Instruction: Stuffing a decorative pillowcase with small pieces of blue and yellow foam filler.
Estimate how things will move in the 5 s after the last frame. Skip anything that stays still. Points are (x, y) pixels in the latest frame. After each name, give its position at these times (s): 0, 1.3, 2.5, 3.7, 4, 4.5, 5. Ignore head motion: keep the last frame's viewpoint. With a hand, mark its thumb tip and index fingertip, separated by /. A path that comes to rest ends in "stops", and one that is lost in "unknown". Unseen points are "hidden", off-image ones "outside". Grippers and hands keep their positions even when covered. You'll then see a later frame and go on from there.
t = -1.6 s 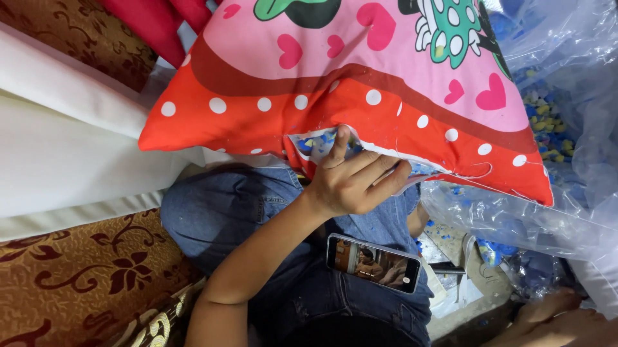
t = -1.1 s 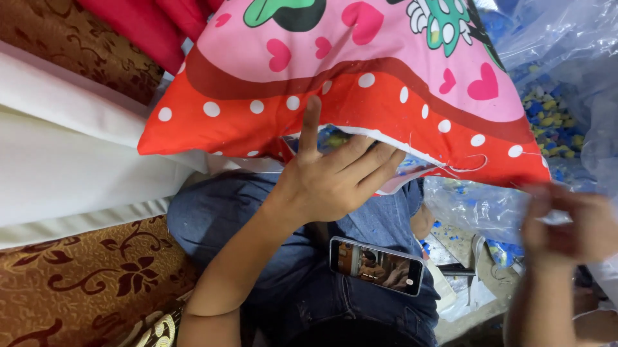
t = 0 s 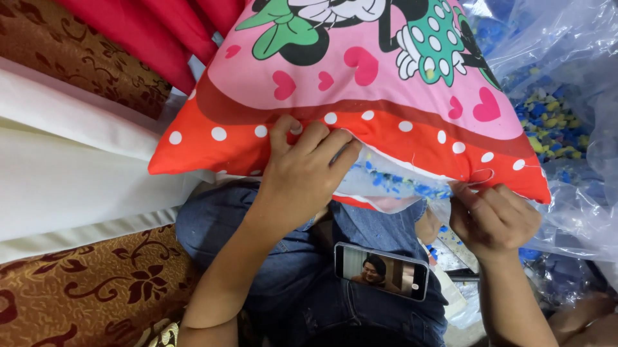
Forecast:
pink and red Minnie Mouse pillow: (355, 72) (352, 68) (347, 67) (344, 70) (343, 68) (338, 67) (337, 69)
sewing needle with white thread: (456, 185) (441, 182) (450, 181) (483, 193) (491, 195) (426, 156) (410, 164)
left hand: (341, 158)/(353, 141) (411, 164)/(423, 157) (392, 163)/(399, 168) (387, 165)/(408, 162) (400, 164)/(413, 160) (388, 161)/(399, 156) (381, 171)/(383, 180)
right hand: (461, 183)/(457, 182) (445, 179)/(448, 181) (455, 198)/(462, 184) (609, 148)/(606, 158) (544, 180)/(544, 156) (445, 163)/(433, 154) (424, 169)/(420, 158)

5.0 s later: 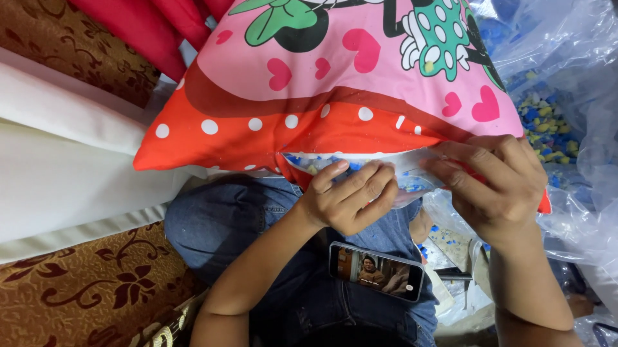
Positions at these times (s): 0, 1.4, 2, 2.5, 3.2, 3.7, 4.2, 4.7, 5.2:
pink and red Minnie Mouse pillow: (346, 62) (350, 57) (347, 58) (353, 63) (353, 62) (353, 59) (356, 59) (366, 57) (359, 61)
sewing needle with white thread: (419, 166) (394, 152) (380, 188) (448, 227) (492, 253) (475, 227) (442, 177) (454, 189) (446, 176)
left hand: (389, 172)/(390, 182) (374, 157)/(384, 155) (374, 154)/(369, 173) (378, 161)/(379, 173) (375, 162)/(381, 176) (389, 166)/(391, 173) (395, 168)/(411, 134) (403, 124)/(406, 125) (395, 146)/(389, 158)
right hand: (434, 171)/(430, 159) (417, 162)/(401, 153) (379, 190)/(386, 203) (450, 257)/(454, 258) (497, 252)/(499, 257) (435, 203)/(461, 204) (452, 178)/(447, 179) (461, 186)/(460, 190) (460, 190)/(458, 176)

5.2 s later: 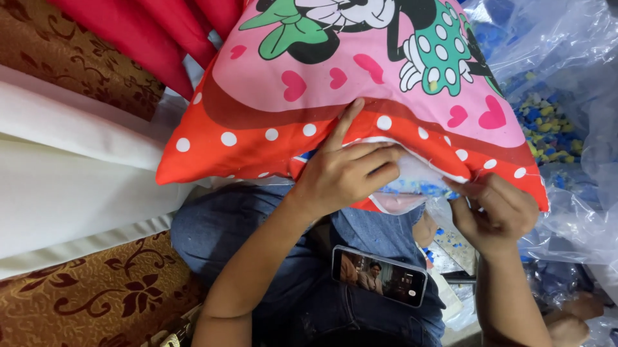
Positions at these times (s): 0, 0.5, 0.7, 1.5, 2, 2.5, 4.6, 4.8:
sewing needle with white thread: (444, 180) (464, 202) (473, 214) (412, 191) (413, 189) (406, 197) hidden hidden
left hand: (393, 152)/(388, 164) (394, 156)/(409, 147) (389, 155)/(410, 146) (393, 155)/(409, 148) (397, 161)/(410, 157) (402, 196)/(402, 187) (395, 182)/(398, 179) (390, 162)/(398, 164)
right hand: (458, 193)/(456, 181) (455, 195)/(457, 168) (482, 235)/(467, 194) (408, 208)/(391, 200) (411, 201)/(395, 194) (408, 194)/(397, 217) unknown

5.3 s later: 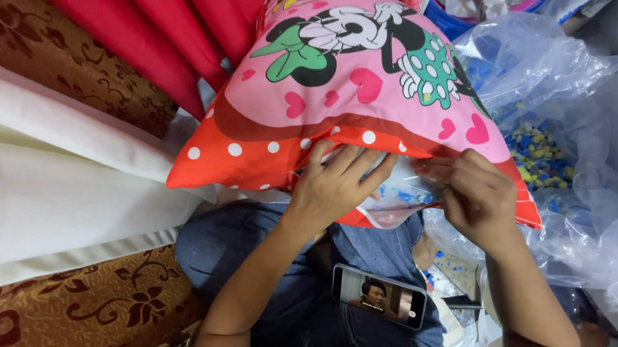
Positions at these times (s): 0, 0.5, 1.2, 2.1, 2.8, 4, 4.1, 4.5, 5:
pink and red Minnie Mouse pillow: (357, 91) (367, 77) (356, 89) (356, 91) (353, 91) (382, 76) (380, 77) (373, 79) (369, 83)
sewing needle with white thread: (413, 166) (422, 170) (401, 175) (393, 164) (380, 209) (421, 163) (421, 158) (423, 167) (439, 180)
left hand: (374, 182)/(395, 144) (378, 141)/(389, 130) (376, 172)/(381, 169) (374, 169)/(385, 166) (369, 172)/(381, 163) (404, 145)/(416, 133) (408, 145)/(416, 135) (397, 152)/(407, 144) (389, 156)/(407, 144)
right hand: (442, 187)/(427, 174) (443, 180)/(430, 170) (433, 178)/(413, 168) (414, 166)/(399, 161) (371, 230)/(387, 246) (425, 173)/(433, 176) (422, 165)/(431, 166) (432, 169)/(438, 171) unknown

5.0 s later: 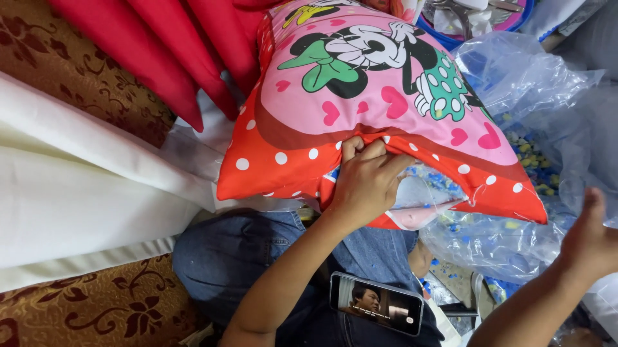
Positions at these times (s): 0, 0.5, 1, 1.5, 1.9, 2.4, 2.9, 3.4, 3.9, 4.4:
sewing needle with white thread: (443, 193) (459, 206) (435, 210) (440, 217) (450, 188) (424, 212) (417, 191) (411, 202) (412, 208) (412, 209)
left hand: (396, 169)/(414, 158) (405, 173)/(414, 163) (383, 177)/(394, 153) (403, 186)/(419, 166) (396, 178)/(416, 166) (401, 178)/(408, 167) (402, 179)/(409, 167) (389, 177)/(409, 179) (393, 180)/(410, 188) (400, 189)/(407, 188)

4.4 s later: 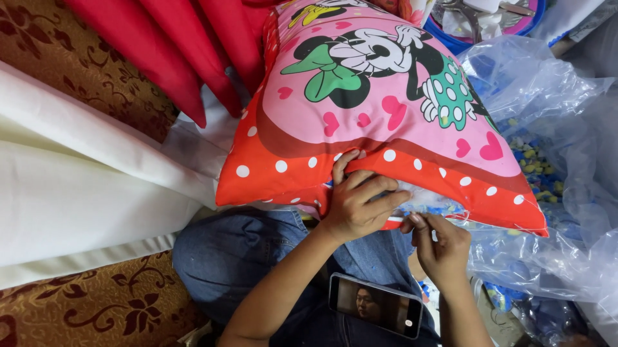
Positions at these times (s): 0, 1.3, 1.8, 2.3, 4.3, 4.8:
left hand: (400, 193)/(407, 193) (391, 192)/(403, 190) (397, 194)/(406, 196) (393, 197)/(407, 197) (387, 193)/(410, 202) (387, 194)/(409, 202)
right hand: (412, 217)/(408, 216) (597, 248)/(600, 249) (426, 253)/(433, 229) (411, 214)/(417, 212) unknown

